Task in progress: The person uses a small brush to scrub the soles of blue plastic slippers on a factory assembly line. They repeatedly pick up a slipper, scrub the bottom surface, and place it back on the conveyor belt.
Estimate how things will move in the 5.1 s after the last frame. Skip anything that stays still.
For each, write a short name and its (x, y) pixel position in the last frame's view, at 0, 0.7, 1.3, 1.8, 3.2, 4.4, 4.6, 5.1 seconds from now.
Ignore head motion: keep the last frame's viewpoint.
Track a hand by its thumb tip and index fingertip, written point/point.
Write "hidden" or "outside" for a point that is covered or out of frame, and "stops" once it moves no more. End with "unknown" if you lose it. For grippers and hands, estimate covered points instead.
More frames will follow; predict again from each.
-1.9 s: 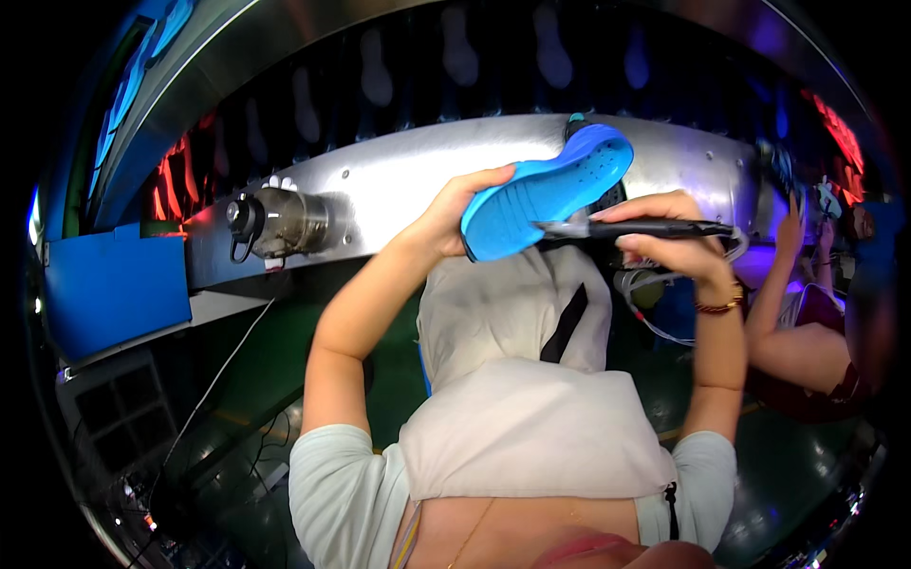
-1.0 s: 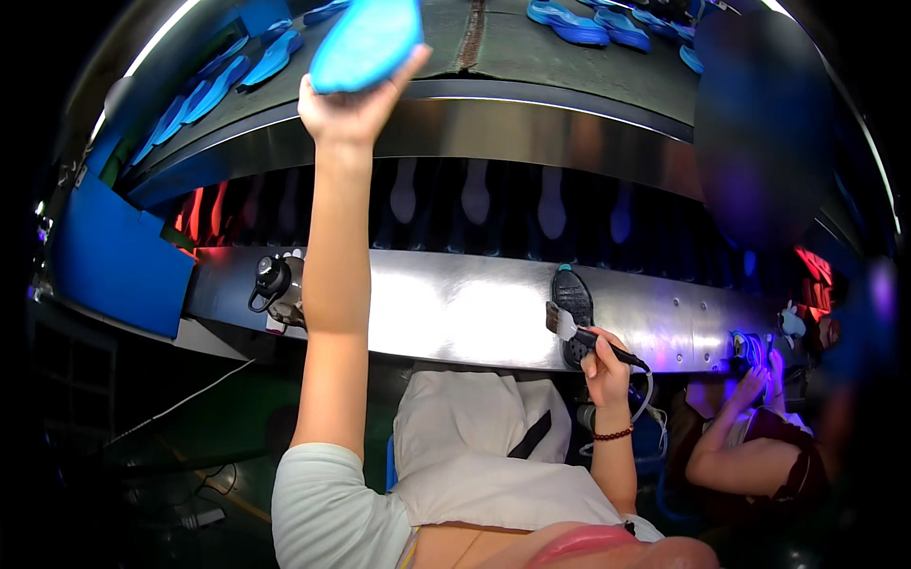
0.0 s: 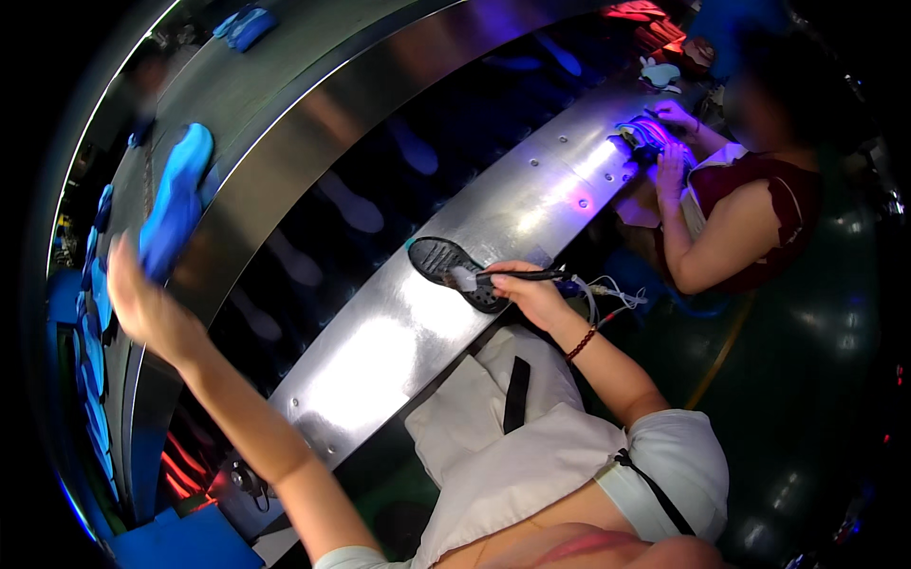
black-handled brush with tube: (501, 277) (433, 308) (421, 331) (449, 376) (464, 396) (453, 327) (463, 378) (451, 357)
blue slipper sole: (174, 203) (426, 369) (411, 376) (372, 372) (409, 343) (412, 353) (401, 350) (363, 371)
left hand: (124, 249)/(124, 236) (371, 378)/(423, 336) (355, 377)/(412, 335) (323, 400)/(363, 332) (372, 371)/(402, 336) (346, 350)/(401, 307) (343, 351)/(392, 309) (298, 382)/(337, 321)
right hand: (497, 280)/(489, 270) (428, 308)/(420, 304) (418, 347)/(404, 339) (453, 390)/(432, 382) (465, 408)/(445, 405) (446, 339)/(436, 329) (450, 380)/(443, 375) (450, 366)/(434, 359)

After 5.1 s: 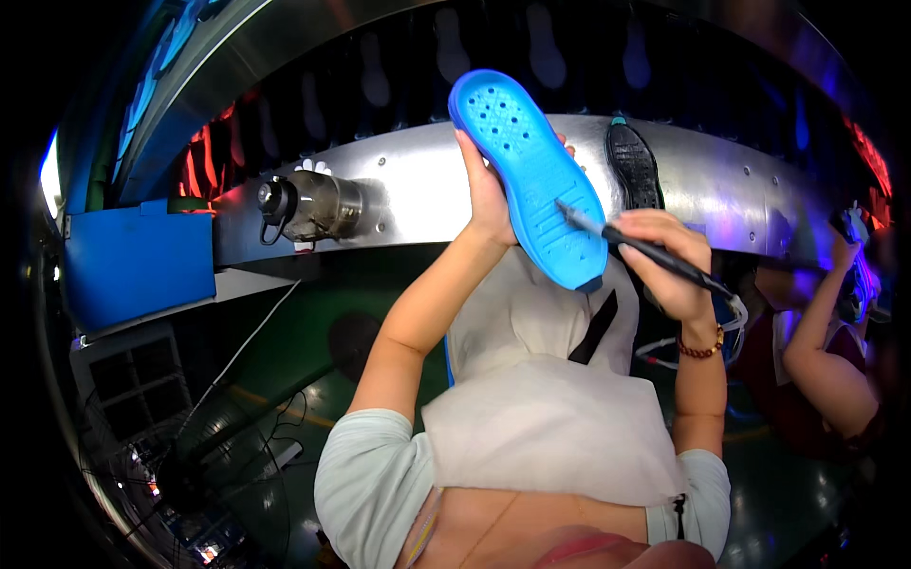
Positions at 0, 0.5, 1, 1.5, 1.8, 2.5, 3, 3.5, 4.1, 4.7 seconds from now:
black-handled brush with tube: (638, 245) (606, 250) (616, 252) (625, 284) (639, 292) (632, 187) (661, 151) (687, 236) (701, 226) (676, 218)
blue slipper sole: (531, 179) (561, 142) (571, 126) (618, 204) (597, 230) (594, 176) (580, 178) outside outside outside
left hand: (449, 135)/(544, 119) (497, 158)/(542, 124) (498, 141)/(553, 122) (577, 165)/(606, 181) (581, 196)/(601, 213) (577, 175)/(595, 164) (550, 165)/(576, 165) unknown
right hand: (625, 250)/(624, 231) (605, 260)/(601, 239) (615, 260)/(606, 238) (613, 294)/(601, 278) (635, 292)/(619, 284) (618, 163)/(616, 187) (648, 144)/(645, 142) (709, 230)/(690, 223) (703, 218)/(691, 204) (669, 217)/(668, 203)

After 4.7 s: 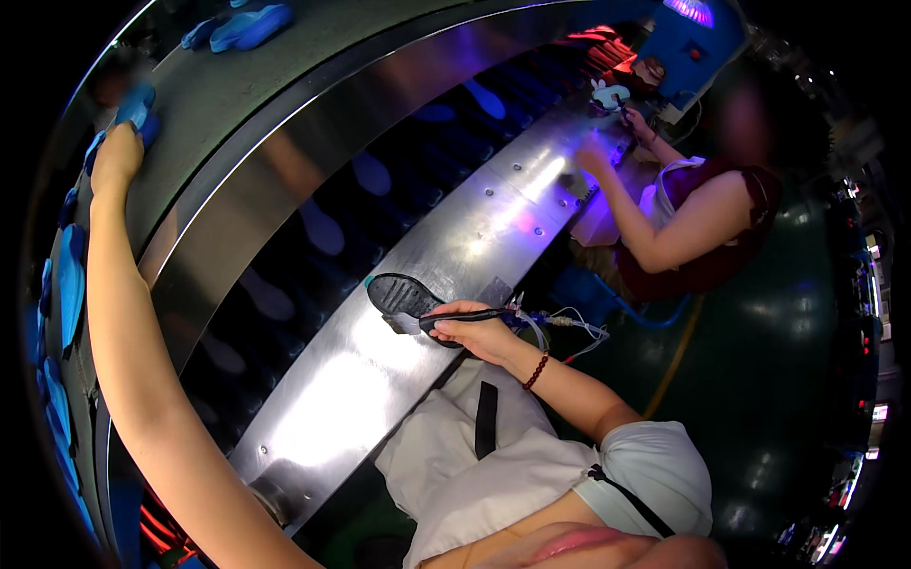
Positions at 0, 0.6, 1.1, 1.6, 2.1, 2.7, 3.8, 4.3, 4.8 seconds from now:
black-handled brush with tube: (448, 319) (469, 280) (425, 330) (420, 389) (432, 395) (468, 393) (459, 394) (473, 369) (471, 350)
blue slipper sole: (135, 114) (192, 339) (406, 378) (363, 371) (388, 379) (325, 392) (396, 326) (421, 361) (395, 375)
left hand: (134, 136)/(128, 130) (210, 417)/(211, 372) (343, 394)/(400, 347) (320, 387)/(359, 344) (321, 388)/(371, 343) (275, 424)/(318, 349) (352, 373)/(381, 345) (379, 366)/(407, 359) (335, 391)/(368, 374)
right hand: (442, 325)/(433, 315) (472, 278)/(464, 270) (426, 330)/(415, 322) (408, 396)/(397, 389) (423, 408)/(405, 405) (457, 413)/(438, 411) (458, 408)/(436, 406) (476, 391)/(454, 395) (475, 366)/(456, 363)

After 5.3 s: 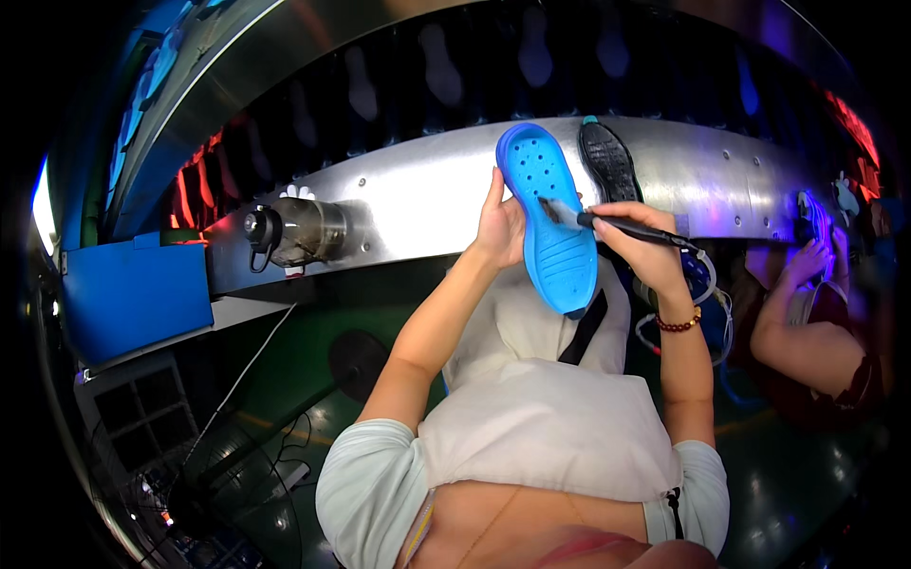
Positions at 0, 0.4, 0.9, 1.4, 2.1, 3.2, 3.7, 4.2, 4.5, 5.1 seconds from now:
black-handled brush with tube: (612, 225) (615, 237) (625, 254) (606, 284) (579, 285) (632, 263) (643, 180) (653, 228) (653, 206) (664, 197)
blue slipper sole: (548, 218) (533, 202) (507, 181) (500, 163) (522, 131) (553, 237) (554, 195) (453, 31) outside hidden
left hand: (487, 165)/(563, 171) (458, 158)/(536, 145) (424, 143)/(513, 118) (407, 137)/(503, 107) (469, 149)/(516, 124) (536, 209)/(555, 217) (507, 177)/(551, 181) (336, 86)/(426, 24) outside unknown
right hand: (595, 229)/(591, 213) (589, 261)/(583, 241) (616, 263)/(606, 241) (600, 287)/(588, 267) (578, 282)/(568, 260) (623, 278)/(603, 266) (629, 184)/(618, 173) (665, 233)/(647, 215) (664, 205)/(650, 189) (672, 201)/(668, 185)

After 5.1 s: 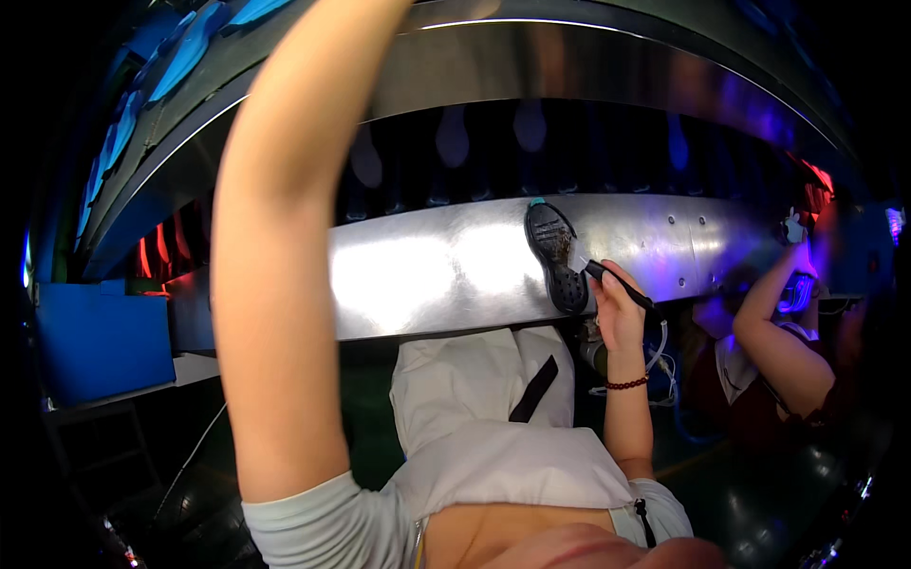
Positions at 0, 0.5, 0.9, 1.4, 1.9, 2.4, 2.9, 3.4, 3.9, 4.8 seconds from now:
black-handled brush with tube: (601, 273) (617, 273) (562, 264) (549, 354) (555, 324) (578, 327) (569, 329) (554, 365) (584, 351) (536, 390)
blue slipper sole: hidden (397, 180) (504, 299) (471, 288) (504, 292) (463, 252) (454, 247) (545, 283) (521, 320) (468, 293)
left hand: outside (323, 273)/(405, 221) (446, 274)/(526, 278) (419, 267)/(492, 266) (436, 264)/(519, 260) (381, 255)/(485, 223) (382, 247)/(485, 216) (492, 286)/(525, 281) (485, 300)/(506, 304) (412, 263)/(488, 252)
right hand: (608, 276)/(605, 261) (619, 273)/(615, 259) (558, 265)/(554, 250) (530, 354)/(523, 339) (552, 330)/(543, 309) (558, 352)/(551, 336) (569, 342)/(561, 326) (548, 376)/(533, 361) (579, 367)/(564, 357) (527, 385)/(516, 371)

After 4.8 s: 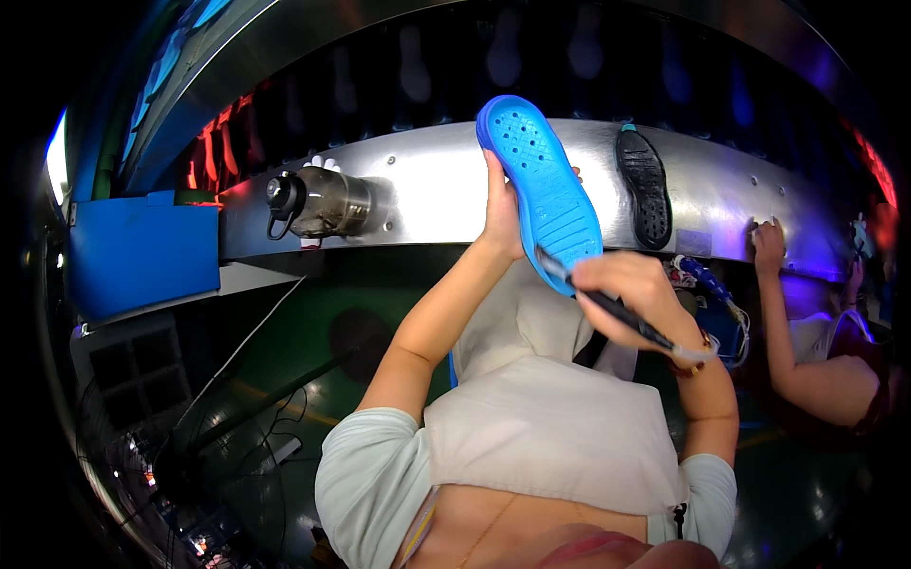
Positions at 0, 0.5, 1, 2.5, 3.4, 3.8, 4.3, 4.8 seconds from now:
black-handled brush with tube: (604, 300) (627, 261) (613, 282) (675, 285) (658, 187) (638, 229) (614, 255) (671, 256)
blue slipper sole: (539, 193) (523, 179) (554, 142) (589, 245) (595, 201) (580, 183) (550, 152) (560, 150)
left hand: (483, 156)/(564, 156) (442, 143)/(543, 129) (501, 157)/(557, 137) (573, 211)/(579, 231) (576, 186)/(593, 195) (558, 169)/(582, 174) (543, 156)/(553, 146) (531, 150)/(550, 143)
right hand: (595, 293)/(586, 275) (615, 285)/(609, 261) (618, 280)/(612, 259) (666, 295)/(651, 280) (654, 160)/(646, 179) (633, 212)/(626, 212) (586, 275)/(576, 266) (666, 256)/(658, 240)

